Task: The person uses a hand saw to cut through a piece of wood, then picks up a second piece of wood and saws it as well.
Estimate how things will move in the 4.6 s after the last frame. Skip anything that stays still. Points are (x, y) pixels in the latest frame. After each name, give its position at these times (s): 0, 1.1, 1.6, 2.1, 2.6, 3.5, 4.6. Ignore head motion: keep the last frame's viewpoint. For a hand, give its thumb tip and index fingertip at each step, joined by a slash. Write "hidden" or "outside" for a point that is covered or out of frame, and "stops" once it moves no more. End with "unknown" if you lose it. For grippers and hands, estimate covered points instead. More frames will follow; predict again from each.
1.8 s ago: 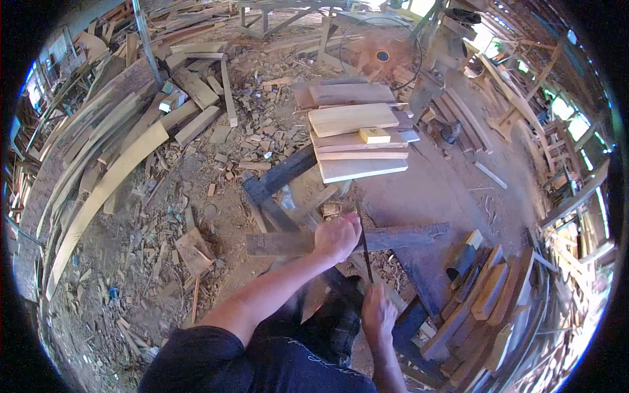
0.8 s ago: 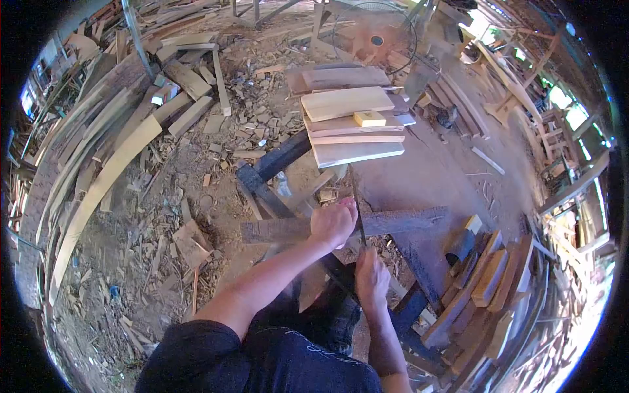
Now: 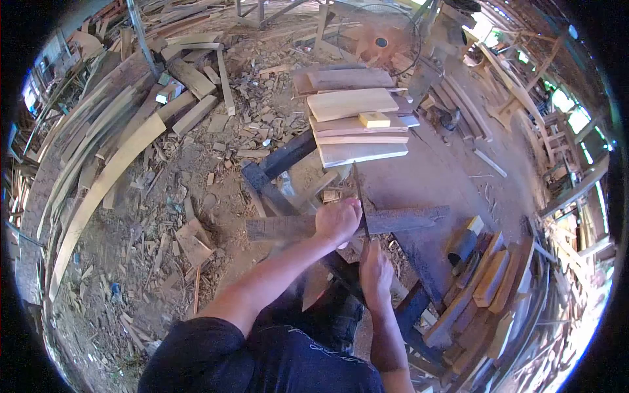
hand saw: (362, 206) (367, 226) (366, 216) (369, 231) (368, 231) (369, 219) (366, 219)
right hand: (366, 251)/(372, 247) (371, 259)/(376, 263) (367, 253)/(373, 256) (373, 272)/(378, 271) (370, 265)/(376, 268) (372, 249)/(376, 246) (374, 250)/(379, 247)

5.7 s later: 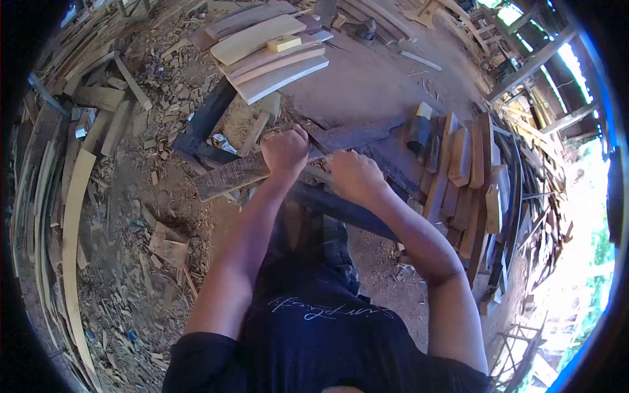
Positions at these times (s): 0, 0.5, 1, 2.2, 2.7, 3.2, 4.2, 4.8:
hand saw: (314, 143) (309, 138) (306, 135) (306, 137) (307, 137) (304, 135) (297, 131) (295, 131)
left hand: (297, 125)/(291, 144) (298, 126)/(292, 145) (296, 127)/(294, 147) (296, 128)/(296, 146) (297, 129)/(293, 137) outside outside outside
right hand: (338, 167)/(341, 164) (327, 166)/(333, 164) (322, 157)/(329, 159) (322, 156)/(330, 158) (315, 155)/(327, 155) stops

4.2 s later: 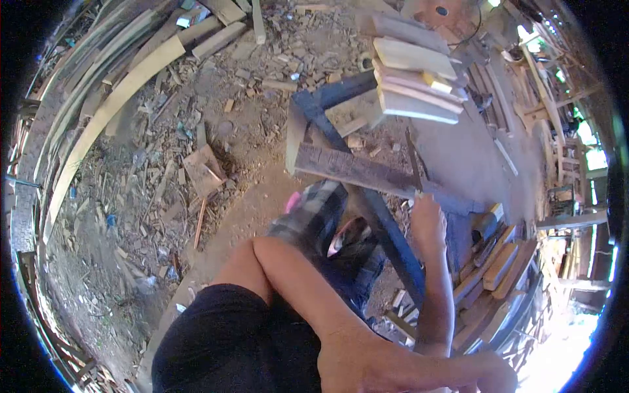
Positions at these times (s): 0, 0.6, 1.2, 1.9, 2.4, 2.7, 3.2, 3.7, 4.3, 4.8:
hand saw: (416, 169) (415, 168) (413, 168) (416, 172) (422, 179) (422, 175) (421, 177) (425, 181) (426, 206) (423, 191)
left hand: outside outside (470, 392)/(534, 338) (477, 331)/(508, 322) (424, 376)/(486, 321) (369, 267)/(367, 253) (357, 268)/(354, 263) (421, 166)/(413, 165) (416, 166)/(398, 177) (415, 166)/(397, 175)
right hand: (418, 198)/(425, 205) (417, 199)/(424, 204) (419, 202)/(424, 203) (418, 202)/(423, 205) (421, 200)/(424, 207) (421, 203)/(423, 207) (420, 201)/(423, 207) (420, 202)/(423, 207) (431, 239)/(435, 243) (422, 233)/(425, 230)

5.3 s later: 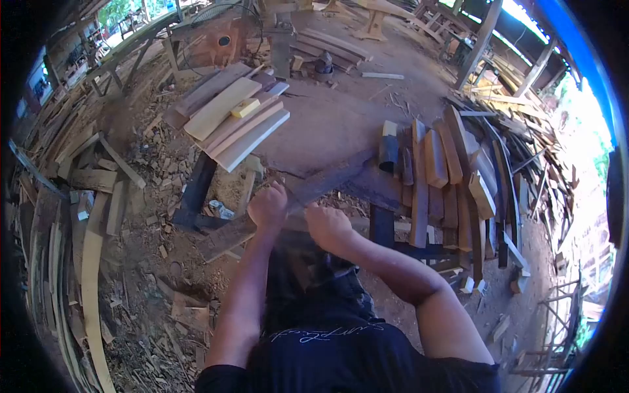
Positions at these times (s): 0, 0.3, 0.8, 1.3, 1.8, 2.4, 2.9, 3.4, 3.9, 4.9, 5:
hand saw: (293, 196) (294, 202) (338, 200) (311, 201) (282, 194) (299, 192) (290, 181) (293, 185) (297, 190) (288, 180) (298, 192)
long wooden plank with one dark face: (285, 203) (283, 201) (267, 183) (278, 197) (276, 198) (288, 195) stops
left hand: (273, 183)/(270, 200) (272, 182)/(269, 198) (258, 171)/(251, 183) (279, 199)/(268, 195) (269, 187)/(266, 197) (282, 188)/(278, 195) stops
right hand: (315, 222)/(316, 215) (322, 226)/(324, 221) (360, 238)/(369, 241) (332, 240)/(341, 242) (304, 228)/(312, 228) (323, 231)/(325, 226) (314, 216)/(316, 213) (316, 222)/(318, 217) (321, 231)/(323, 228) (311, 216)/(317, 214) (319, 225)/(323, 223)

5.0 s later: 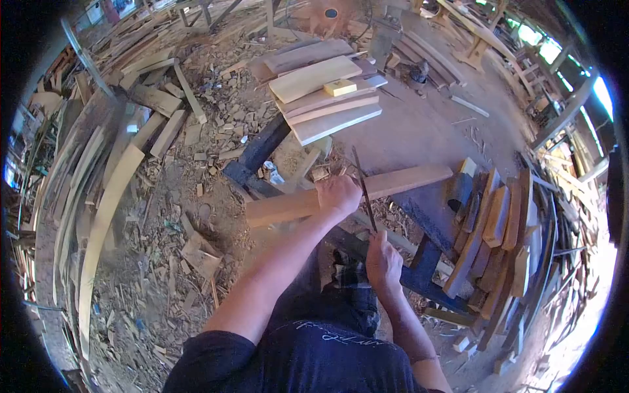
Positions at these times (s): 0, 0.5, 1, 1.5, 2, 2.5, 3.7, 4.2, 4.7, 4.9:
hand saw: (367, 196) (363, 184) (361, 175) (365, 191) (363, 187) (362, 176) (368, 197) stops
left hand: (351, 180)/(345, 187) (352, 184)/(345, 191) (353, 181)/(347, 190) (351, 182)/(344, 188) (353, 186)/(347, 191) (351, 181)/(345, 187) (350, 176)/(345, 176) (507, 315)/(501, 289) unknown
right hand: (374, 237)/(378, 237) (370, 226)/(376, 226) (369, 216)/(375, 216) (374, 236)/(378, 234) (373, 229)/(376, 227) (369, 218)/(373, 217) (376, 242)/(380, 243) (370, 240)/(377, 238) stops

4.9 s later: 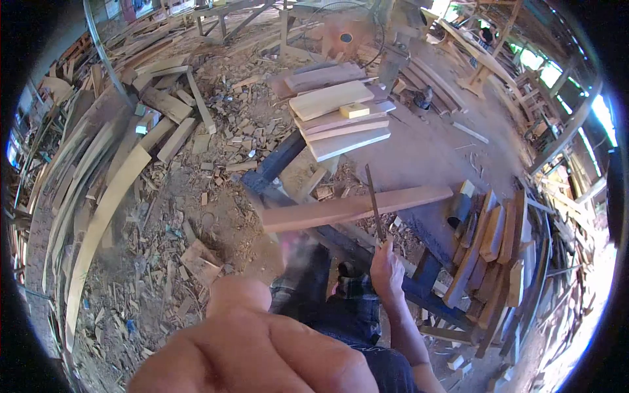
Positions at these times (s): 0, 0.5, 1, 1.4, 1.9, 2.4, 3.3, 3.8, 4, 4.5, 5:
hand saw: (375, 208) (376, 209) (376, 209) (376, 209) (376, 209) (375, 203) (374, 202) (376, 211) (373, 198) (375, 208) (373, 196)
right hand: (378, 249)/(386, 249) (378, 249)/(385, 253) (377, 249)/(384, 254) (378, 248)/(385, 253) (378, 250)/(384, 253) (380, 244)/(385, 246) (378, 243)/(384, 243) (382, 252)/(386, 252) (378, 239)/(383, 239) (380, 251)/(386, 252) (378, 237)/(382, 236)

